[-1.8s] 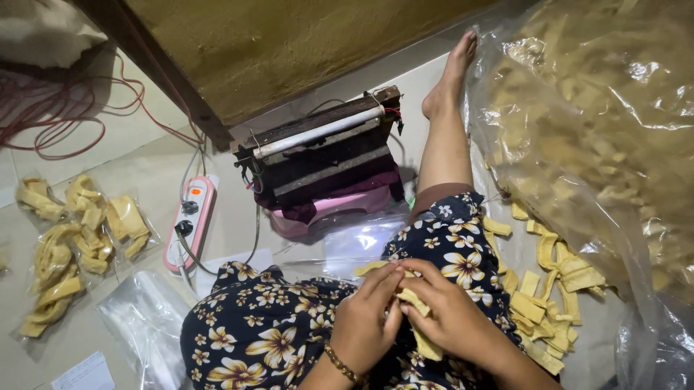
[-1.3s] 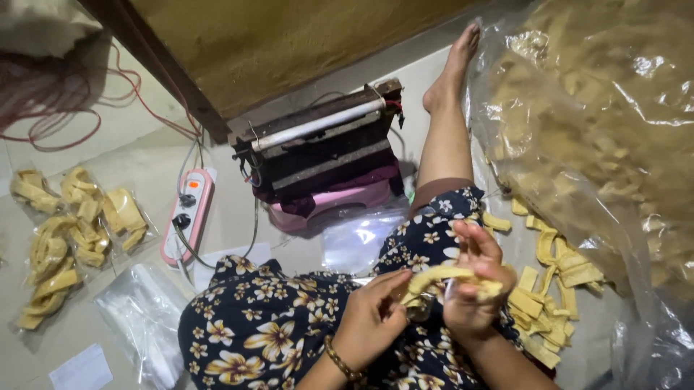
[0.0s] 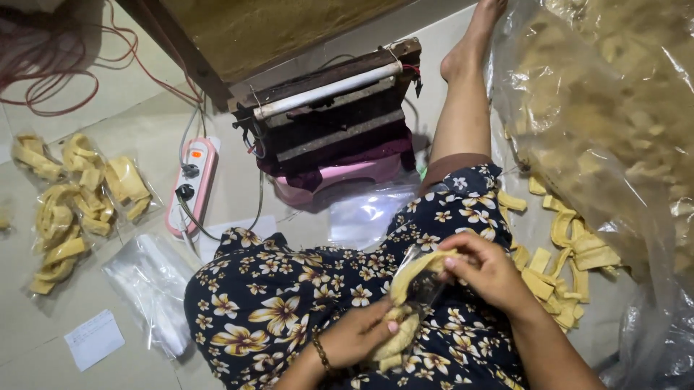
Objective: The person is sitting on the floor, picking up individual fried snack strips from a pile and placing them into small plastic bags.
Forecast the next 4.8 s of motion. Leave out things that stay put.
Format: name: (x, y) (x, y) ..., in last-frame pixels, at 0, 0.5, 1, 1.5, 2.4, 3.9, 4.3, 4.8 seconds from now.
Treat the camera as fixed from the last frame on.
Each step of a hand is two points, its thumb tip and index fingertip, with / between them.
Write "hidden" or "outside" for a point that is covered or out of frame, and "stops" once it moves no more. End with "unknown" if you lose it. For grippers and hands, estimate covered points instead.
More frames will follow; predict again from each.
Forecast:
small clear bag of curved snack strips: (403, 320) (416, 324) (402, 328) (388, 298) (437, 283) (384, 284) (370, 201) (353, 163)
long curved yellow snack strip: (414, 271) (412, 317) hidden hidden hidden hidden hidden hidden
short yellow snack piece: hidden hidden hidden (567, 234) (468, 271) hidden hidden hidden
left hand: (396, 323)/(399, 312) (405, 337)/(399, 287) (401, 346)/(407, 314) (387, 321)/(390, 285) (422, 312)/(414, 259) (351, 279)/(362, 267) (341, 217)/(342, 216) (309, 122)/(312, 123)
right hand: (448, 265)/(439, 249) (439, 307)/(418, 299) (523, 239)/(517, 237) (555, 241)/(559, 243) (502, 287)/(477, 258) (436, 273)/(428, 271) (408, 215)/(394, 210) (372, 103)/(371, 106)

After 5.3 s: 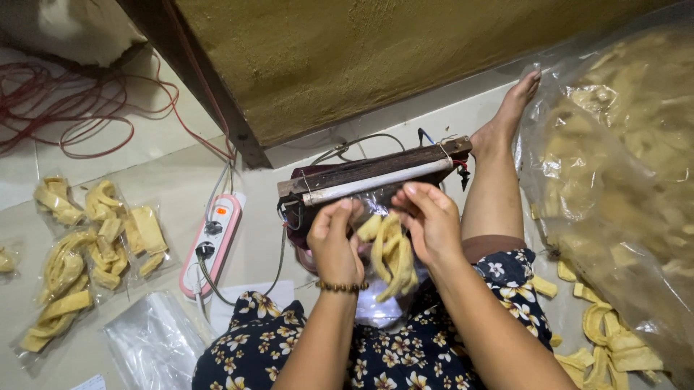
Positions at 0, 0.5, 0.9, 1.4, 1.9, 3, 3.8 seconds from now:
small clear bag of curved snack strips: (387, 249) (387, 349) (401, 382) (394, 268) (389, 254) (389, 254) (382, 301)
left hand: (345, 205)/(348, 205) (366, 328)/(371, 324) (362, 342)/(367, 337) (344, 219)/(348, 219) (337, 203)/(339, 203) (338, 204)/(339, 205) (358, 268)/(363, 267)
right hand: (412, 190)/(409, 189) (442, 297)/(435, 286) (467, 295)/(451, 298) (410, 198)/(404, 198) (403, 188)/(399, 189) (404, 189)/(401, 188) (420, 247)/(418, 217)

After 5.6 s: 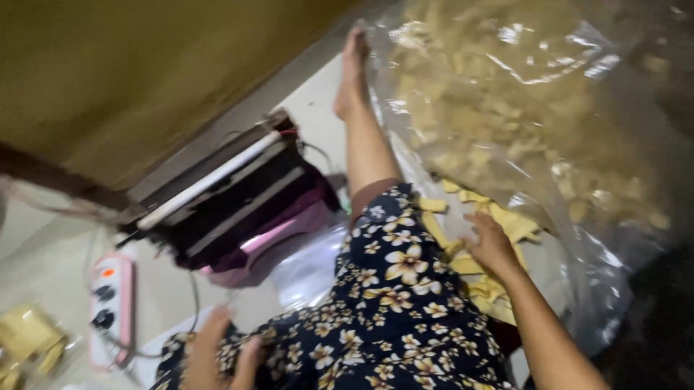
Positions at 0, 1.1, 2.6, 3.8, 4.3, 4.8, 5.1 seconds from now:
small clear bag for flat snack strips: hidden (338, 302) (333, 354) (329, 331) (344, 335) (364, 320) (376, 316)
bunch of long flat yellow snack strips: hidden (467, 216) (386, 330) (353, 328) (349, 340) (365, 326) (375, 320)
left hand: (274, 332)/(258, 303) (345, 305)/(337, 288) (329, 345)/(338, 333) (334, 346)/(332, 296) (339, 349)/(334, 298) (365, 322)/(362, 295) (368, 300)/(371, 276)
right hand: (460, 238)/(463, 213) (463, 227)/(479, 211) (386, 356)/(390, 305) (364, 363)/(341, 331) (358, 366)/(343, 338) (376, 289)/(373, 295) (394, 270)/(402, 268)

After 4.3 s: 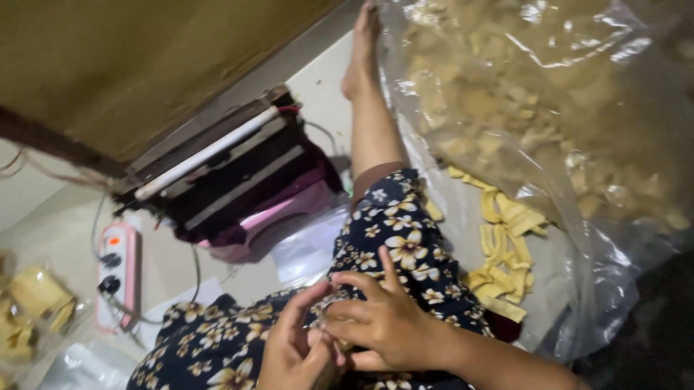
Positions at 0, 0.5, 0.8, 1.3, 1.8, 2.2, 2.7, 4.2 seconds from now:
small clear bag for flat snack strips: (331, 325) (353, 310) (364, 307) (344, 309) (361, 344) (356, 338) (335, 327) (333, 325)
bunch of long flat yellow snack strips: (336, 330) (354, 316) (363, 310) (343, 315) (365, 357) (355, 350) (335, 342) (333, 325)
small yellow snack piece: hidden hidden hidden hidden hidden (483, 220) (466, 222) (318, 332)
left hand: (327, 339)/(322, 288) (355, 312)/(354, 285) (356, 290)/(362, 266) (327, 295)/(340, 268) (349, 331)/(357, 315) (361, 359)/(358, 319) (343, 355)/(331, 310) (299, 336)/(298, 331)
right hand: (344, 356)/(329, 328) (364, 279)/(361, 286) (381, 260)/(390, 258) (371, 273)/(362, 269) (419, 235)/(414, 230) (482, 231)/(489, 226) (471, 227)/(467, 218) (375, 300)/(370, 303)

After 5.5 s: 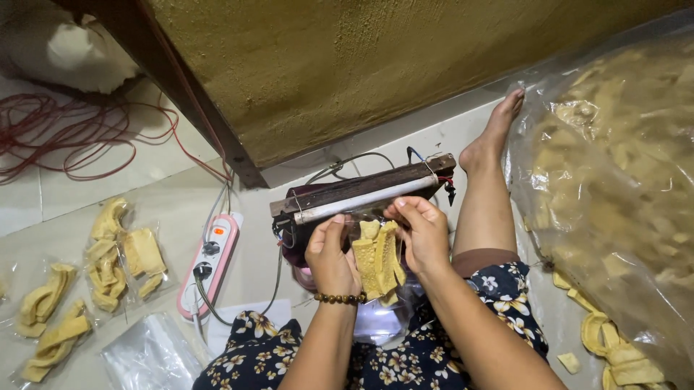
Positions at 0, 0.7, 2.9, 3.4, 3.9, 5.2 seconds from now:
small clear bag for flat snack strips: (377, 256) (390, 334) hidden hidden hidden hidden
heap of loose yellow snack strips: (613, 352) (613, 352) outside (613, 387) (584, 383) (584, 383)
left hand: (339, 217)/(340, 216) (389, 324)/(389, 320) unknown
right hand: (398, 202)/(397, 201) (391, 315)/(382, 311) outside/(587, 381) (558, 374)/(574, 359) (612, 336)/(624, 334) (567, 331)/(573, 318)

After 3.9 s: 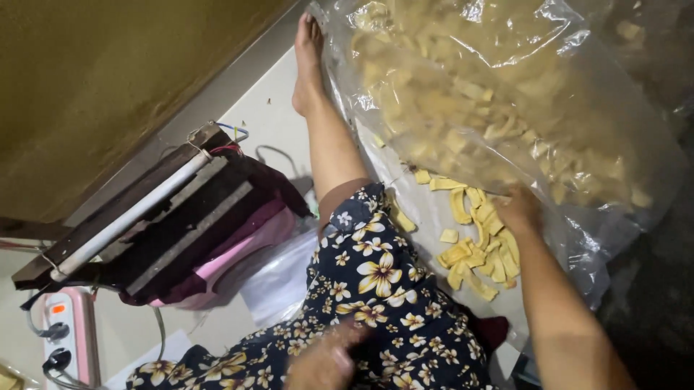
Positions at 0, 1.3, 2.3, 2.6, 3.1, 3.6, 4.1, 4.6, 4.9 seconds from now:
stack of wide yellow snack strips: hidden (447, 208) (452, 220) (454, 220) (436, 224) (456, 217) (366, 292) (321, 326) (324, 324)
empty small clear plastic bag: hidden hidden hidden hidden hidden (268, 299) (260, 339) (263, 389) outside
left hand: (347, 342)/(352, 326) (274, 307)/(253, 289) (278, 305)/(259, 287) (277, 305)/(258, 287) (274, 306)/(257, 288) (248, 300)/(246, 293) (249, 336)/(217, 313) (248, 379)/(254, 362) outside/(244, 376)
right hand: (496, 202)/(504, 195) (457, 219)/(458, 205) (452, 232)/(452, 217) (452, 231)/(458, 215) (437, 233)/(439, 242) (458, 232)/(471, 208) (393, 318)/(368, 286) (353, 342)/(325, 314) (355, 340)/(327, 312)

